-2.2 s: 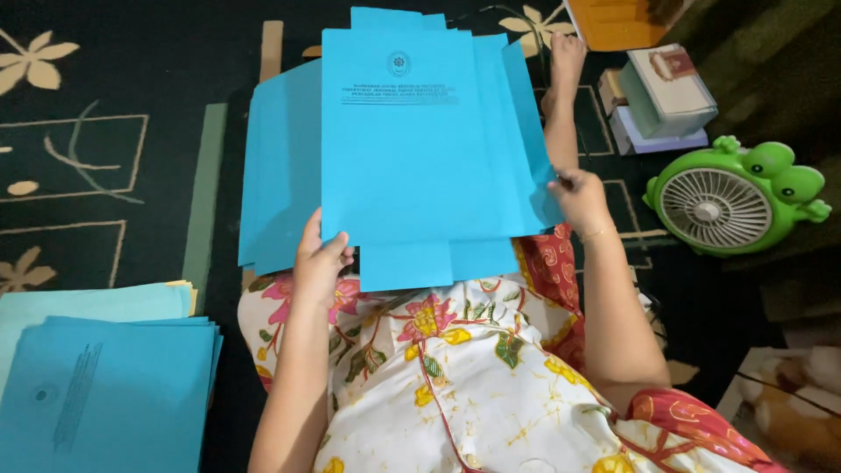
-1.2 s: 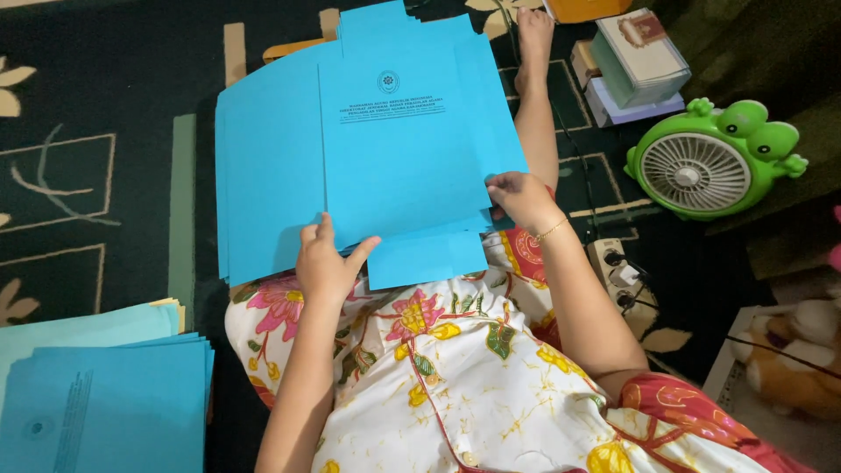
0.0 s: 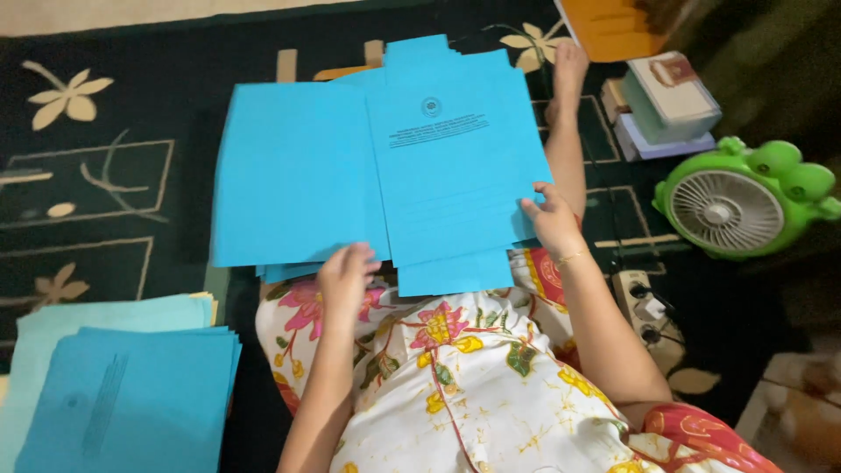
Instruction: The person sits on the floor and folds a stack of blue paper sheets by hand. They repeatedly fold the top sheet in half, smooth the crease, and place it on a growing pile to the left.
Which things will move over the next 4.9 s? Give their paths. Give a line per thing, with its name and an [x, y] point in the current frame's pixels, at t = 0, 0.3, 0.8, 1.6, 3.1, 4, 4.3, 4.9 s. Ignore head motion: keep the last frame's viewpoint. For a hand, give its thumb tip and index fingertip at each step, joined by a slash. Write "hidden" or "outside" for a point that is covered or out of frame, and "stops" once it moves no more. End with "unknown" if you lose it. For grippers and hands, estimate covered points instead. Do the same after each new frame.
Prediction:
blue paper folder with printed emblem: [449, 168] [403, 177] [149, 371] [131, 382] stops
blue paper folder with printed emblem: [315, 178] [315, 178] [315, 178] [375, 170] [401, 169] [393, 167] [387, 171] [393, 168]
left hand: [362, 245]/[367, 246] [338, 252]/[330, 238] [168, 463]/outside [227, 351]/[189, 351] [420, 205]/[386, 174] stops
right hand: [528, 200]/[532, 187] [471, 200]/[467, 185] [233, 319]/[220, 310] [318, 241]/[299, 232] [494, 209]/[539, 188] [444, 133]/[473, 109] [447, 90]/[474, 73] [493, 242]/[493, 205]

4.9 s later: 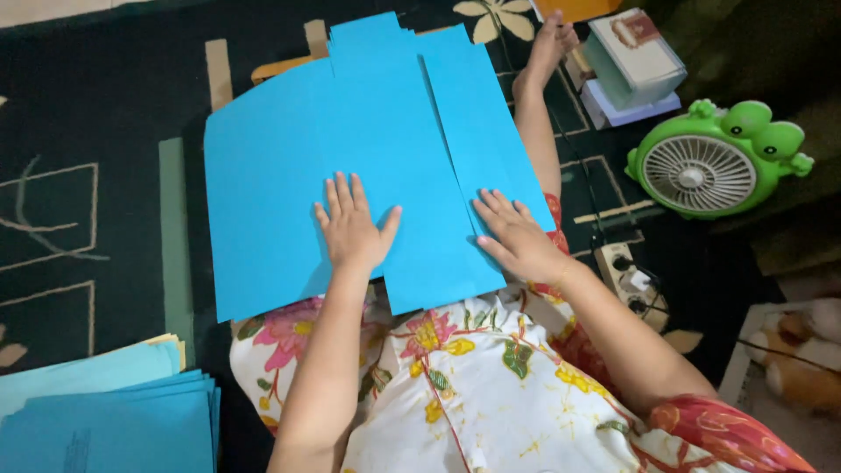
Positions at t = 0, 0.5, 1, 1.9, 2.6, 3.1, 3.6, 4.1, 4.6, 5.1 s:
blue paper folder with printed emblem: [361, 177] [351, 179] [351, 172] [339, 171] [349, 178] [351, 173] [349, 183] [338, 181] [410, 166] [415, 165]
left hand: [398, 210]/[354, 180] [392, 206]/[357, 183] [363, 206]/[359, 182] [364, 202]/[359, 177] [351, 144]/[325, 121] [357, 161]/[325, 138] [313, 278]/[270, 271] [210, 304]/[185, 306] [450, 226]/[408, 162] [453, 220]/[435, 183]
right hand: [479, 243]/[474, 202] [460, 251]/[462, 204] [375, 244]/[372, 208] [378, 39]/[381, 40] [343, 91]/[338, 67] [364, 75]/[371, 51] [406, 65]/[395, 56] [449, 143]/[443, 127] [462, 122]/[451, 120] [435, 157]/[436, 122]

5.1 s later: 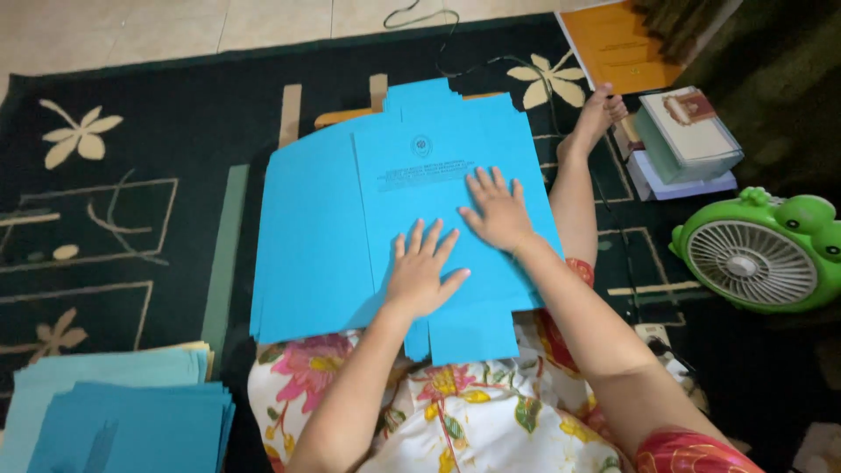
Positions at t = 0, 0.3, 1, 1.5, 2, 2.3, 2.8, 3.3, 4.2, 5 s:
blue paper folder with printed emblem: [440, 217] [427, 207] [429, 204] [438, 208] [443, 210] [434, 207] [438, 202] stops
left hand: [466, 274]/[456, 236] [464, 271]/[453, 233] [432, 248]/[394, 220] [420, 255]/[400, 226] [418, 254]/[396, 225] [418, 254]/[396, 227] [422, 252]/[397, 221] [445, 150]/[427, 124] [450, 251]/[435, 216] [431, 256]/[393, 227]
right hand: [461, 210]/[467, 178] [410, 165]/[415, 136] [471, 255]/[488, 222] [412, 168]/[414, 140] [465, 235]/[489, 203] [440, 284]/[441, 248] [447, 134]/[463, 110] [461, 195]/[473, 172] stops

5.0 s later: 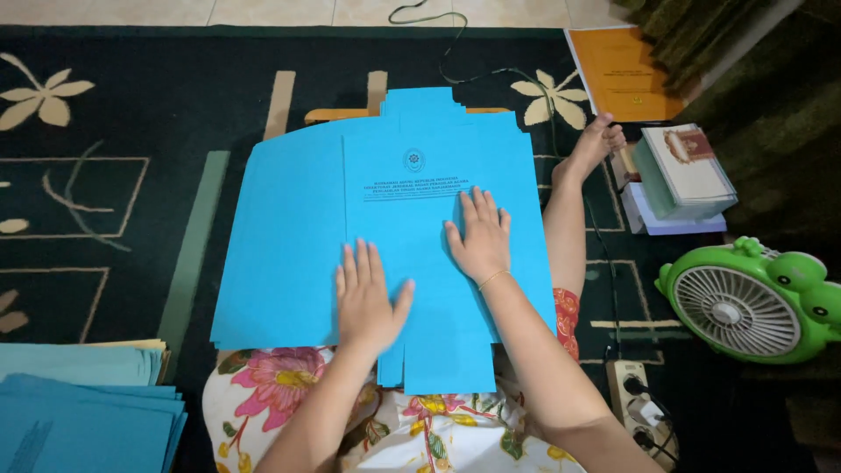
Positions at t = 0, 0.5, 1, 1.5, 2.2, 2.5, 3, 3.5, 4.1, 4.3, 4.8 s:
blue paper folder with printed emblem: [420, 234] [411, 219] [398, 230] [362, 334] outside outside outside outside stops
blue paper folder sheet with flaps: [282, 243] [282, 243] [282, 243] [282, 243] [282, 243] [282, 243] [282, 243] [282, 243] [386, 236] stops
left hand: [411, 286]/[373, 250] [442, 283]/[446, 230] [392, 175]/[350, 155] [373, 321]/[341, 288] [229, 390]/[221, 377] outside outside [303, 351]/[267, 316] [410, 304]/[381, 255] stops
right hand: [447, 222]/[462, 197] [458, 220]/[455, 203] [463, 221]/[454, 207] [492, 230]/[491, 216] [398, 311]/[405, 290] [207, 377]/[184, 368] [156, 442]/[154, 416] [463, 305]/[465, 282] [460, 209]/[502, 180] [462, 146]/[500, 128] [519, 279]/[560, 272]

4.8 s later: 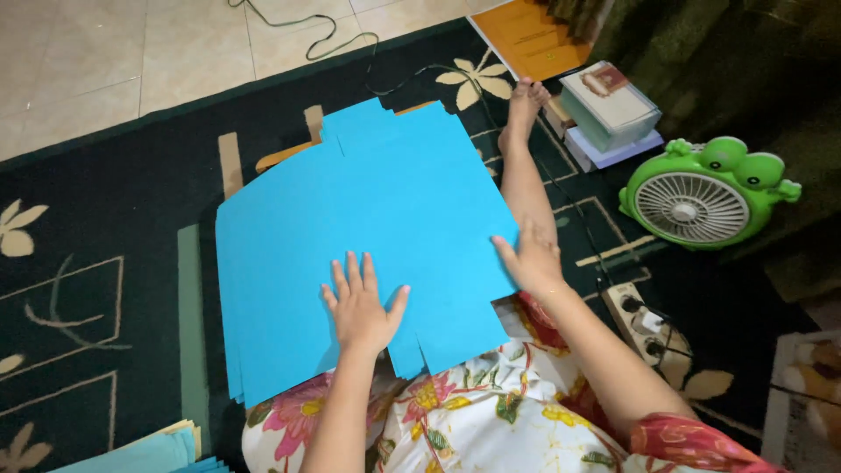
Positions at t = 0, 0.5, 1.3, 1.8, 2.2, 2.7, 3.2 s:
left hand: [406, 287]/[367, 259] [407, 290]/[368, 265] [408, 282]/[371, 254] [404, 281]/[369, 252] [380, 279]/[371, 252] [379, 278]/[369, 252] [366, 164]/[331, 144]
right hand: [492, 238]/[526, 221] [453, 265]/[473, 225] [447, 229]/[460, 196] [500, 332]/[498, 277] [441, 273]/[455, 239] [418, 280]/[417, 259] [434, 238]/[456, 197]

